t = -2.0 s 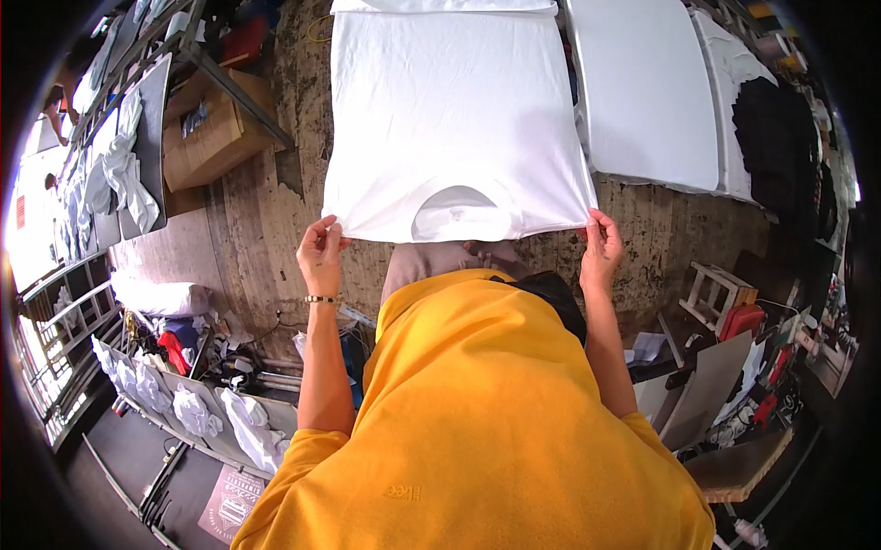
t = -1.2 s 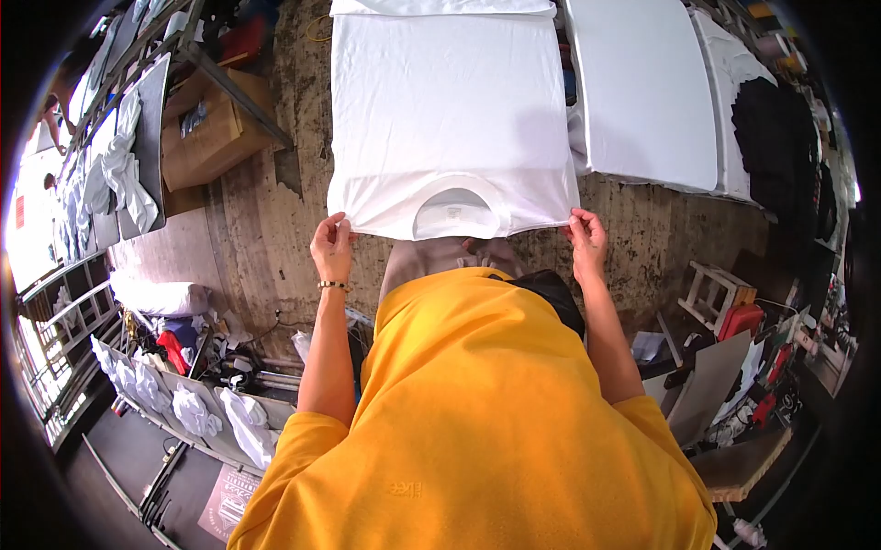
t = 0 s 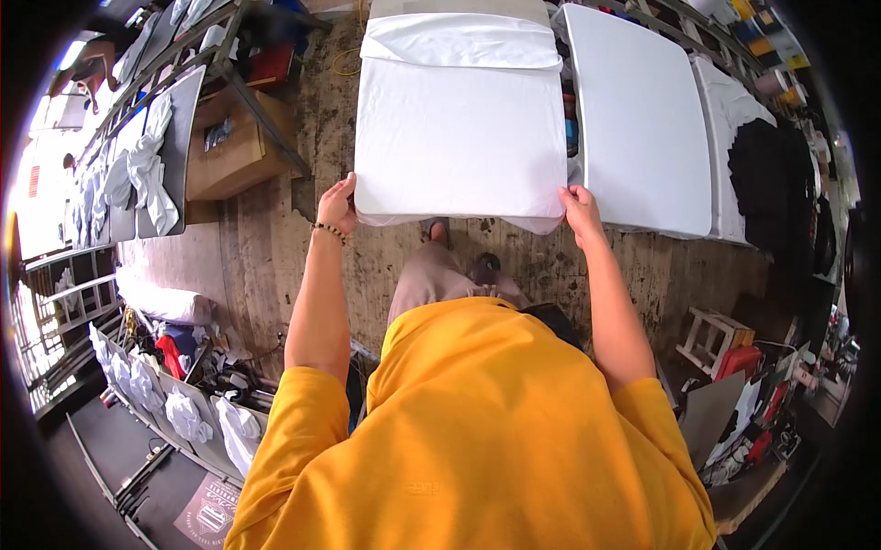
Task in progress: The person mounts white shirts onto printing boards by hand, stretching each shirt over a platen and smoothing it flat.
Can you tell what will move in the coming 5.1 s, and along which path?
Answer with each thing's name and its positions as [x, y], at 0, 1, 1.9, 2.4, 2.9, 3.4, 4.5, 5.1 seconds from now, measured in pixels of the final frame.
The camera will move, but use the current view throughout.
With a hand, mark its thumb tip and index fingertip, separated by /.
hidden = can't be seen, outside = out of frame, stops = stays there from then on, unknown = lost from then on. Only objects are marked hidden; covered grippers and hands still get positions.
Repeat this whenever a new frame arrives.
white T-shirt: [461, 126] [460, 125] [461, 117] [463, 101] [458, 116] [461, 107] stops
left hand: [349, 174]/[360, 176] [370, 11]/[368, 14] [369, 20]/[367, 11] outside [374, 3]/[363, 5] [346, 114]/[350, 127] [450, 221]/[440, 222] [422, 183]/[401, 153]
right hand: [561, 187]/[560, 194] [548, 21]/[551, 24] [543, 25]/[547, 19] outside [550, 8]/[549, 5] [520, 123]/[517, 129] [487, 213]/[493, 215] [486, 179]/[501, 145]

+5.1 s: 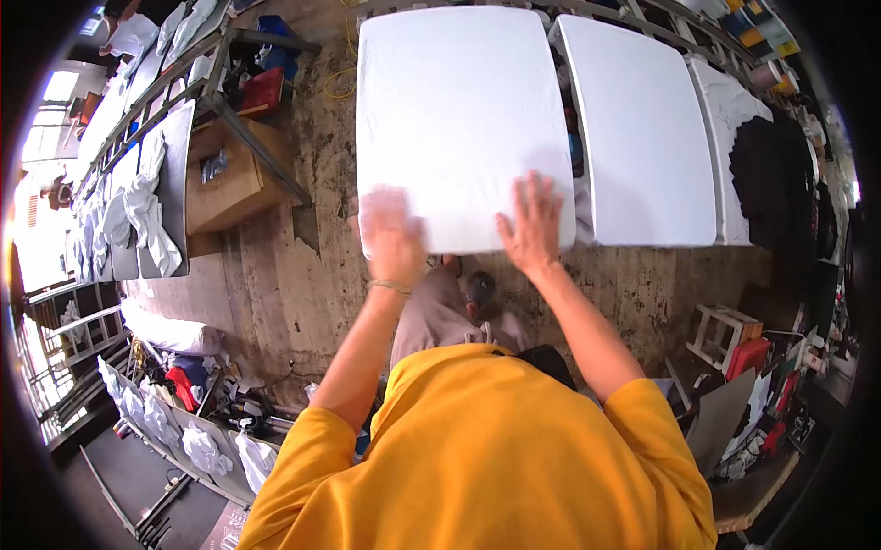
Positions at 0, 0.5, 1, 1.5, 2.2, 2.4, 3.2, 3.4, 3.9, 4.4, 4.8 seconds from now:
white T-shirt: [461, 126] [461, 126] [461, 126] [461, 126] [400, 105] [321, 148] [97, 278] stops
white T-shirt: [146, 203] [146, 203] [146, 203] [146, 203] [146, 203] [146, 203] [141, 218] [79, 233] [107, 220] [37, 240] hidden
crumpled white T-shirt: [117, 217] [117, 217] [117, 217] [117, 217] [117, 217] [117, 217] [117, 217] [117, 217] [119, 217] [116, 239] [114, 236]
left hand: [430, 223]/[406, 193] [436, 52]/[425, 27] [518, 176]/[539, 145] [445, 122]/[425, 88] [325, 203]/[314, 181] [282, 334]/[282, 331] [166, 330]/[167, 323] [98, 275]/[92, 268] [116, 227]/[101, 220] [93, 243]/[88, 226] unknown
right hand: [494, 215]/[507, 178] [453, 78]/[465, 47] [530, 177]/[551, 154] [474, 14]/outside [332, 203]/[335, 166] [288, 238]/[291, 213] [118, 181]/[125, 173] [48, 206]/[49, 195] unknown

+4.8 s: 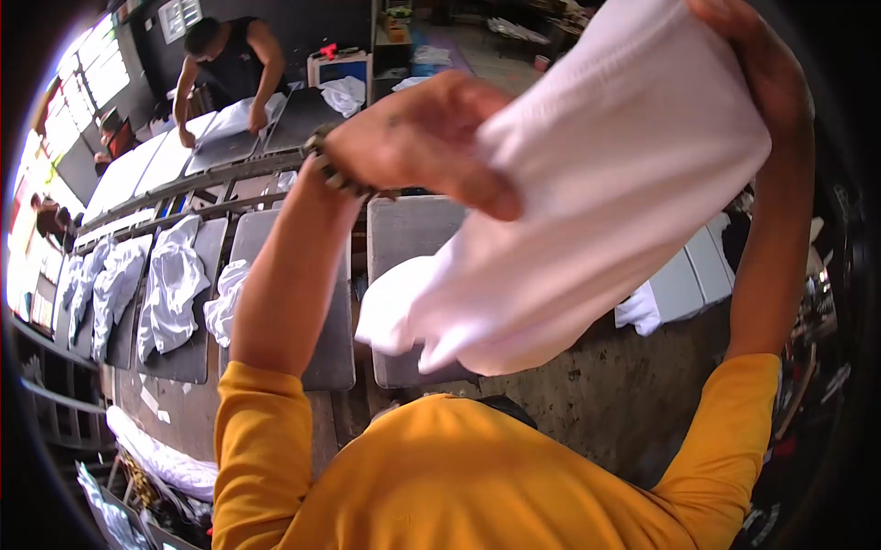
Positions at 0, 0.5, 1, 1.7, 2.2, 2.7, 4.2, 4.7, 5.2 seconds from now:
white T-shirt: [592, 192] [550, 236] [502, 349] [435, 295] [435, 280] [461, 255] [533, 407] [464, 396] [450, 324]
left hand: [493, 218]/[540, 155] [302, 9]/outside [368, 438]/[377, 423] [388, 270]/[386, 271] [397, 208]/[397, 207] [441, 224]/[443, 210] [294, 429]/[286, 400] [382, 411]/[373, 410] [367, 263]/[362, 272]
right hand: [697, 4]/outside [703, 87]/[694, 69] [602, 406]/[600, 395] [477, 262]/[477, 256] [474, 212]/[476, 211] [472, 202]/[474, 200] [684, 317]/[681, 310] [547, 373]/[548, 372] [521, 252]/[520, 258]

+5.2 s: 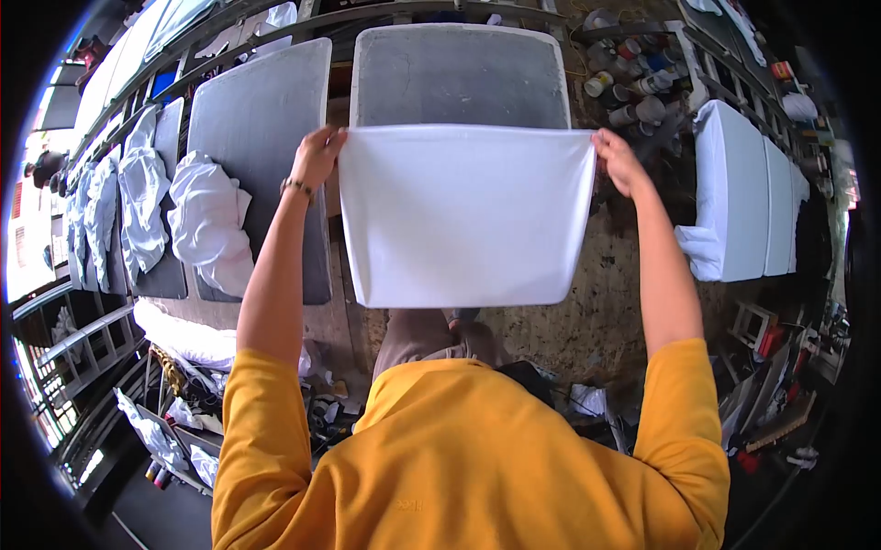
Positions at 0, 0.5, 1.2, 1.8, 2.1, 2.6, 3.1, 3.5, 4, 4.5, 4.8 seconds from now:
white T-shirt: [465, 217] [461, 208] [462, 194] [459, 177] [460, 214] [460, 193] [459, 191] [458, 189] [463, 201] stops
left hand: [343, 133]/[338, 144] [337, 102]/[366, 127] [364, 114]/[358, 111] [358, 57]/[349, 60] [355, 171]/[348, 167] [362, 81]/[355, 80] unknown
right hand: [589, 136]/[585, 143] [561, 134]/[541, 145] [564, 105]/[570, 107] [569, 73]/[579, 77] [577, 170]/[581, 162] [560, 82]/[568, 85] unknown

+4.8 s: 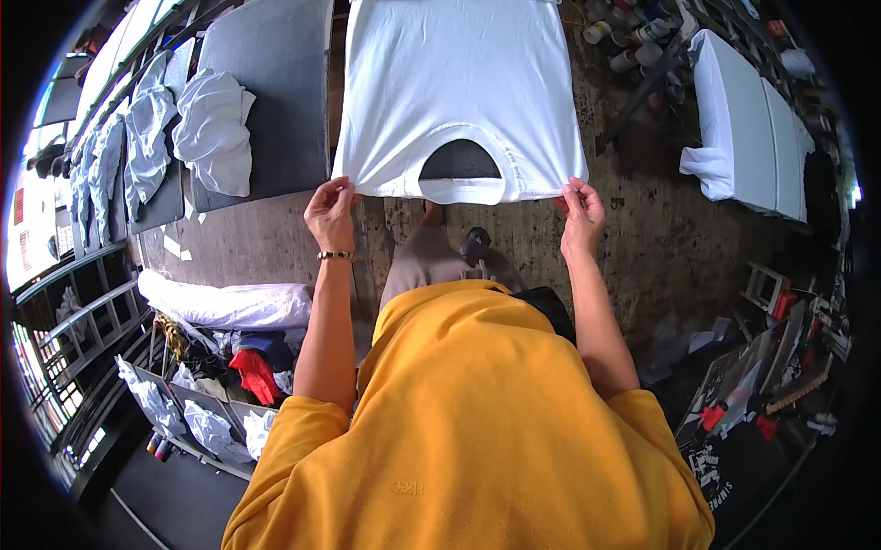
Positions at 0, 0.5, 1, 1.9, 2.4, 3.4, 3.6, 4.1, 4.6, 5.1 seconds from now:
white T-shirt: [458, 85] [457, 103] [462, 111] [462, 104] [458, 110] [461, 83] [461, 83] [459, 80] [461, 87] [461, 80]
left hand: [349, 185]/[345, 178] [340, 216]/[336, 208] [338, 243]/[336, 236] [377, 192]/[382, 198] [333, 227]/[326, 224] [350, 144]/[345, 141] [357, 24]/[352, 26] outside outside [356, 184]/[382, 211]
right hand: [567, 186]/[569, 180] [576, 211]/[578, 202] [576, 235]/[579, 227] [566, 233]/[568, 227] [567, 233]/[568, 227] [589, 157]/[589, 161] [580, 36]/[581, 36] outside outside [585, 183]/[562, 200]

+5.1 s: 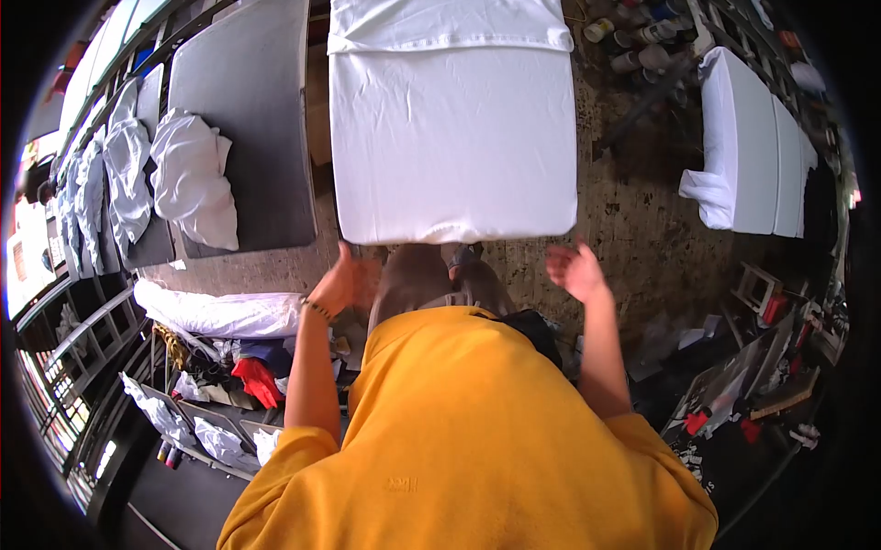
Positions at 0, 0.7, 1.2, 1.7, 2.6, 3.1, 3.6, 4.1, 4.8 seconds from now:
white T-shirt: [454, 117] [457, 151] [457, 148] [456, 161] [462, 191] [461, 189] [460, 175] [459, 187] [460, 175]
left hand: [346, 241]/[374, 263] [334, 243]/[348, 229] [356, 250]/[358, 236] [353, 260]/[358, 249] [351, 301]/[343, 293] [355, 301]/[349, 293] [362, 288]/[356, 281] [354, 301]/[348, 294] [361, 290]/[358, 285]
right hand: [581, 231]/[556, 246] [568, 240]/[556, 238] [541, 229]/[539, 226] [558, 267]/[560, 258] [575, 290]/[581, 279] [570, 291]/[575, 280] [561, 281]/[565, 272] [568, 291]/[575, 280] [561, 283]/[566, 274]

